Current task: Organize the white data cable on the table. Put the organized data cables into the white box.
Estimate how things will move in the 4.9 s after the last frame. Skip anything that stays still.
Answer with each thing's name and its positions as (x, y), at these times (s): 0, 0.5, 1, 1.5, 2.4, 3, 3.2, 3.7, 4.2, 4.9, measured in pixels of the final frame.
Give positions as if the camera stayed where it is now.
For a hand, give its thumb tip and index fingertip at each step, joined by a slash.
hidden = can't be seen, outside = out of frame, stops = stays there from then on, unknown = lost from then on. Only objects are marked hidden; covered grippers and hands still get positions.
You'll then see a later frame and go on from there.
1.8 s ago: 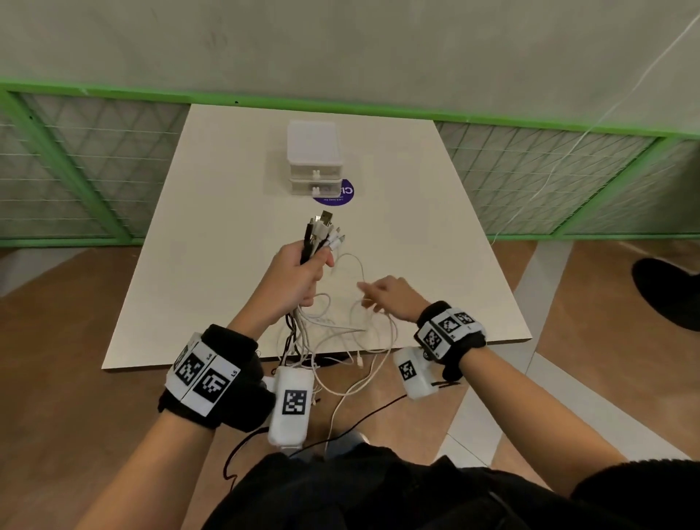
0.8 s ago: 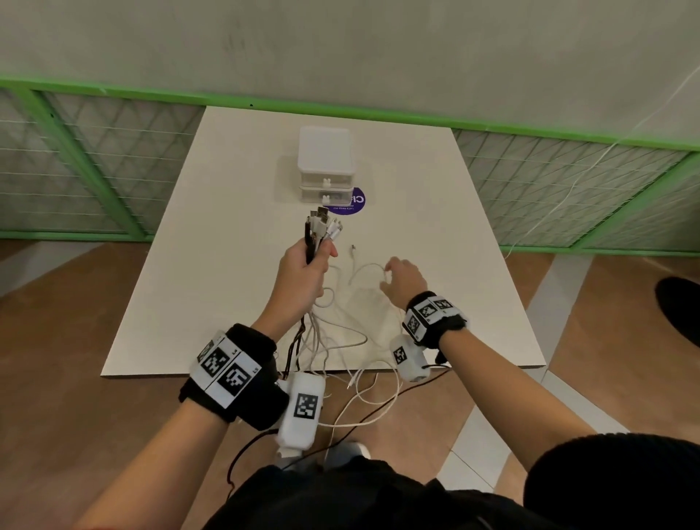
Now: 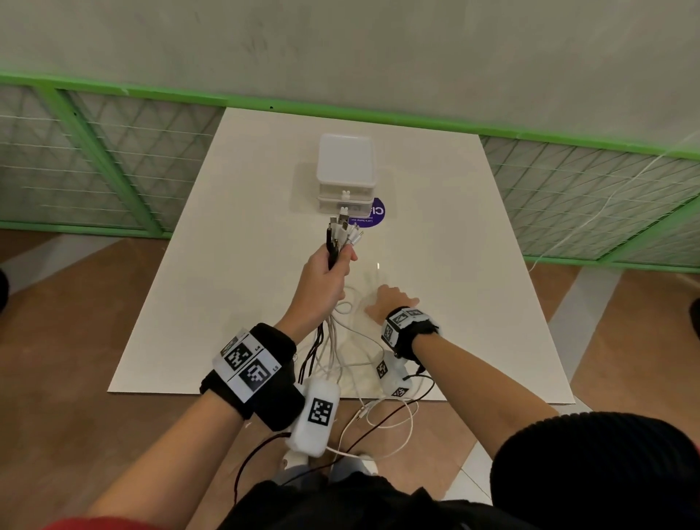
bundle of white and black data cables: (331, 286) (344, 280) (337, 279) (375, 284) (370, 273) (398, 242) (381, 236) (379, 243) (391, 253) (380, 248)
left hand: (347, 245)/(353, 261) (371, 242)/(363, 245) (343, 206)/(351, 208) (396, 204)/(393, 236) (416, 167)/(369, 186) (355, 198)/(344, 215) (339, 155)/(306, 162) (419, 251)/(398, 275) (392, 216)/(398, 217) (378, 198)/(380, 211)
right hand: (366, 306)/(381, 299) (362, 258)/(353, 259) (352, 303)/(354, 289) (353, 306)/(358, 328) (381, 303)/(398, 318) (383, 257)/(398, 279) (381, 283)/(393, 306) (382, 255)/(373, 263) (408, 272)/(393, 299) (423, 288)/(425, 302)

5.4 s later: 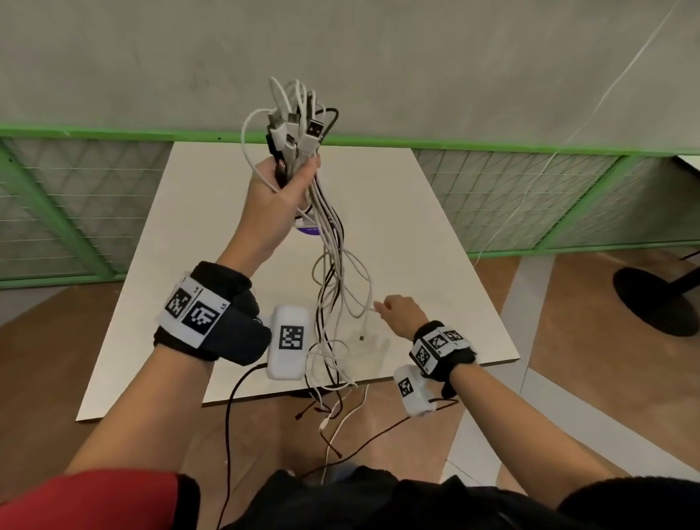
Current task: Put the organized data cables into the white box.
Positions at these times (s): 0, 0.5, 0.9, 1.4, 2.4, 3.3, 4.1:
bundle of white and black data cables: (323, 219) (292, 170) (320, 181) (304, 175) (302, 185) (294, 197) (265, 165)
left hand: (312, 158)/(315, 173) (259, 88)/(255, 88) (301, 103)/(302, 109) (292, 113)/(295, 120) (294, 125)/(288, 151) (276, 146)/(278, 160) (232, 88)/(238, 104)
right hand: (375, 303)/(384, 318) (394, 333)/(406, 334) (350, 279)/(345, 276) (344, 239)/(336, 242) (354, 231)/(332, 254) (356, 280)/(362, 263) (367, 288)/(366, 311)

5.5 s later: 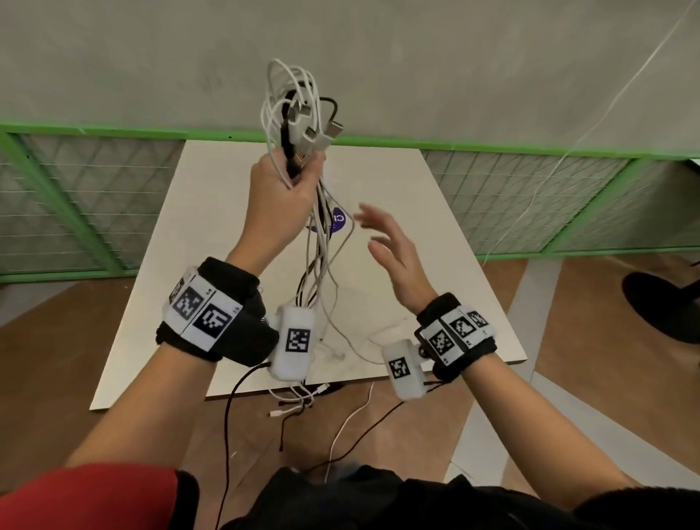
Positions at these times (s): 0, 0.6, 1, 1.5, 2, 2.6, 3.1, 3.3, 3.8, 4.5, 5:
bundle of white and black data cables: (314, 202) (320, 259) (329, 280) (306, 260) (318, 246) (331, 255) (330, 257) (338, 261) (343, 262) (342, 259) (349, 256)
left hand: (322, 150)/(313, 172) (344, 240)/(302, 226) (365, 283)/(363, 263) (321, 214)/(306, 216) (330, 146)/(325, 180) (353, 173)/(335, 202) (342, 163)/(324, 193) (350, 179)/(336, 203) (359, 190)/(346, 216) (346, 215)/(333, 230) (353, 261)/(346, 252)
right hand: (364, 241)/(358, 210) (371, 372)/(357, 331) (342, 236)/(330, 246) (335, 287)/(348, 297) (326, 274)/(304, 305) (307, 281)/(303, 251) (311, 296)/(328, 311) (322, 271)/(324, 269) (315, 269)/(317, 276) (342, 236)/(354, 268) (320, 220)/(327, 253)

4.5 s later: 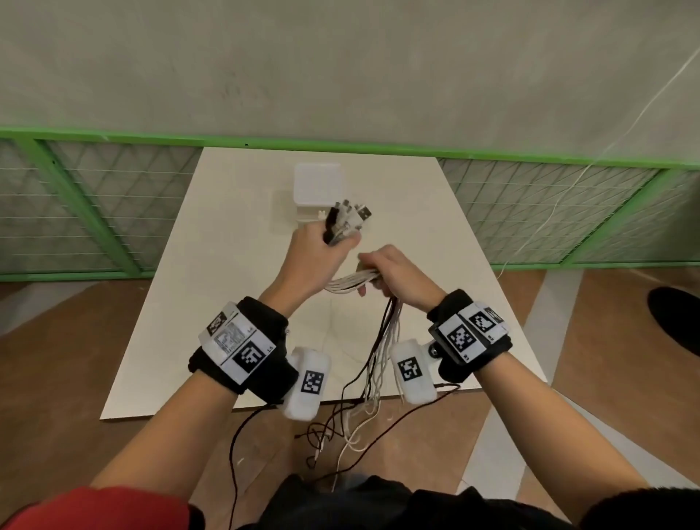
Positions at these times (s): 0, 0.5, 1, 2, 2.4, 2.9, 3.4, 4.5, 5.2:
bundle of white and black data cables: (355, 279) (363, 276) (358, 271) (360, 263) (355, 251) (350, 245) (348, 243) (354, 234) (351, 224)
left hand: (361, 233)/(347, 250) (366, 281)/(360, 271) (355, 271)/(355, 260) (361, 270)/(360, 269) (368, 246)/(356, 252) (383, 229)/(351, 233) (381, 235)/(374, 235) (390, 232)/(386, 222) (380, 200)/(371, 209)
right hand: (356, 254)/(368, 289) (334, 239)/(340, 271) (336, 244)/(350, 247) (331, 246)/(345, 204) (367, 257)/(365, 256) (333, 268)/(324, 251) (336, 261)/(328, 247) (339, 257)/(339, 239) (330, 256)/(333, 258)

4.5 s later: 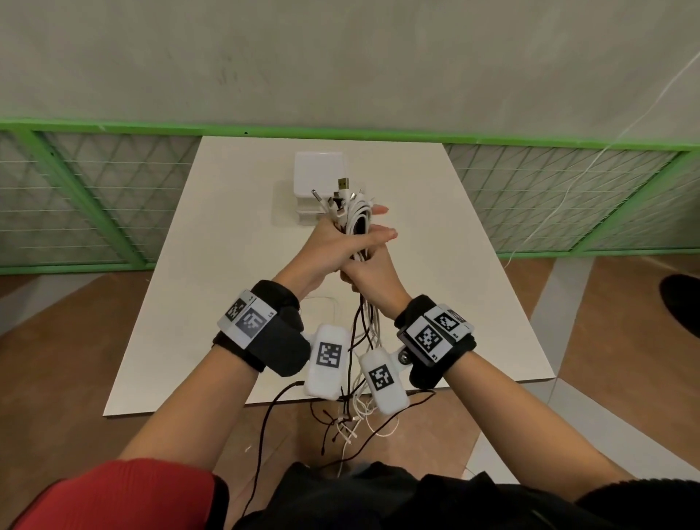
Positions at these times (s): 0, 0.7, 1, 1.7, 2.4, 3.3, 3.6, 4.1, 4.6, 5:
bundle of white and black data cables: (354, 229) (350, 219) (320, 226) (354, 232) (347, 232) (349, 224) (360, 222) (357, 221) (348, 225) (351, 228)
left hand: (391, 227)/(388, 217) (381, 193)/(372, 203) (344, 181)/(322, 197) (358, 246)/(356, 239) (358, 238)/(354, 249) (358, 204)/(373, 198) (380, 234)/(379, 230) (385, 210)/(385, 218) (381, 215)/(374, 222) (387, 231)/(384, 228)
right hand: (338, 253)/(339, 234) (330, 253)/(332, 255) (337, 272)/(359, 294) (353, 192)/(346, 229) (349, 191)/(348, 207) (324, 257)/(331, 211) (336, 257)/(338, 252) (335, 235)/(331, 229) (327, 260)/(327, 260) (334, 262)/(339, 254)

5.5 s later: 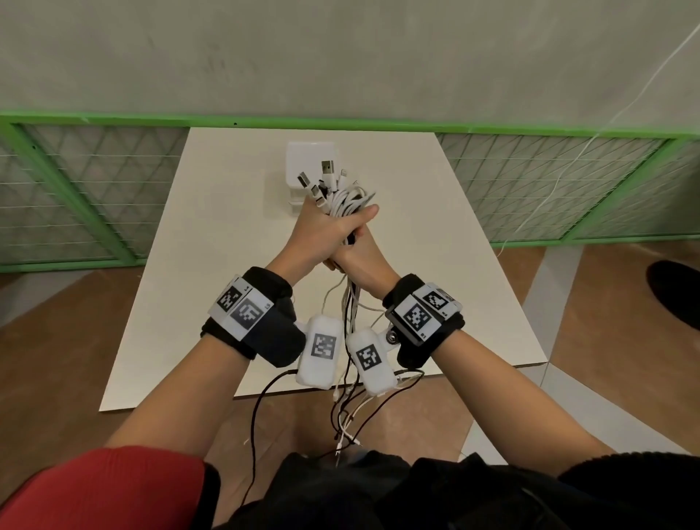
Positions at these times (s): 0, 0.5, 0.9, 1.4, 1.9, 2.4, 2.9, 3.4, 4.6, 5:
bundle of white and black data cables: (342, 215) (324, 210) (314, 223) (343, 250) (342, 253) (340, 243) (322, 224) (352, 235) (355, 229) (355, 227)
left hand: (373, 205)/(365, 206) (350, 180)/(339, 194) (336, 208)/(324, 215) (358, 281)/(345, 262) (347, 275)/(344, 268) (351, 263)/(347, 261) (328, 229)/(326, 234) (376, 234)/(381, 227) (387, 235)/(386, 221) (383, 234)/(385, 224)
right hand: (321, 243)/(320, 241) (315, 284)/(323, 282) (318, 279)/(350, 291) (346, 271)/(340, 240) (352, 281)/(332, 245) (358, 265)/(336, 197) (351, 236)/(349, 233) (323, 274)/(327, 246) (330, 265)/(337, 265) (331, 267)/(337, 264)

